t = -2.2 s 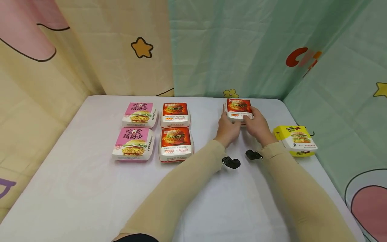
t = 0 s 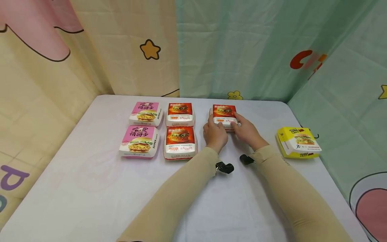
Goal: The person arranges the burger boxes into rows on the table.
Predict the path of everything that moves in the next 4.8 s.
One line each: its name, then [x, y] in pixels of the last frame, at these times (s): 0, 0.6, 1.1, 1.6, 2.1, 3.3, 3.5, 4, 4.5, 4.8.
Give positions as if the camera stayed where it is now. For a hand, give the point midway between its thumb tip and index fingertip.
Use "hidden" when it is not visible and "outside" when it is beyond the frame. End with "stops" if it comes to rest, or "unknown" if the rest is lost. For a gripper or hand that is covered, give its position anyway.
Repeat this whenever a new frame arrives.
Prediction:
red and white burger box: [224, 116] [219, 115] stops
left hand: [215, 118] [209, 117] [208, 117] [207, 117] [207, 117] [207, 117] [207, 117] [207, 118] [207, 120] [211, 118]
right hand: [233, 116] [227, 116] [226, 116] [225, 115] [225, 116] [225, 115] [225, 116] [225, 115] [229, 115] [233, 115]

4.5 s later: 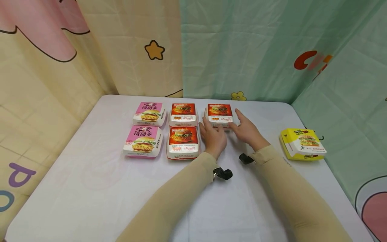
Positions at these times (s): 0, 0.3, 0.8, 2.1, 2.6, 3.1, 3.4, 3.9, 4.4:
yellow burger box: [304, 143] [304, 143] [304, 143] [304, 143] [300, 143] [298, 144] [294, 145] [290, 145] [283, 141]
left hand: [211, 120] [214, 118] [220, 116] [258, 130] [268, 138] [279, 147] [282, 153] [279, 150] [271, 142]
right hand: [232, 115] [236, 116] [236, 117] [305, 124] [307, 131] [306, 133] [302, 136] [298, 137] [294, 133]

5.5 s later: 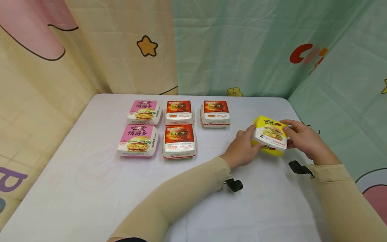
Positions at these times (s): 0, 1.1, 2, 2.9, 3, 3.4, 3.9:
yellow burger box: [270, 135] [251, 136] [232, 138] [225, 139] [225, 139] [223, 140] [221, 140]
left hand: [260, 134] [240, 137] [222, 140] [215, 141] stops
right hand: [281, 124] [258, 124] [238, 128] [229, 130] [229, 131] [228, 133] [227, 135]

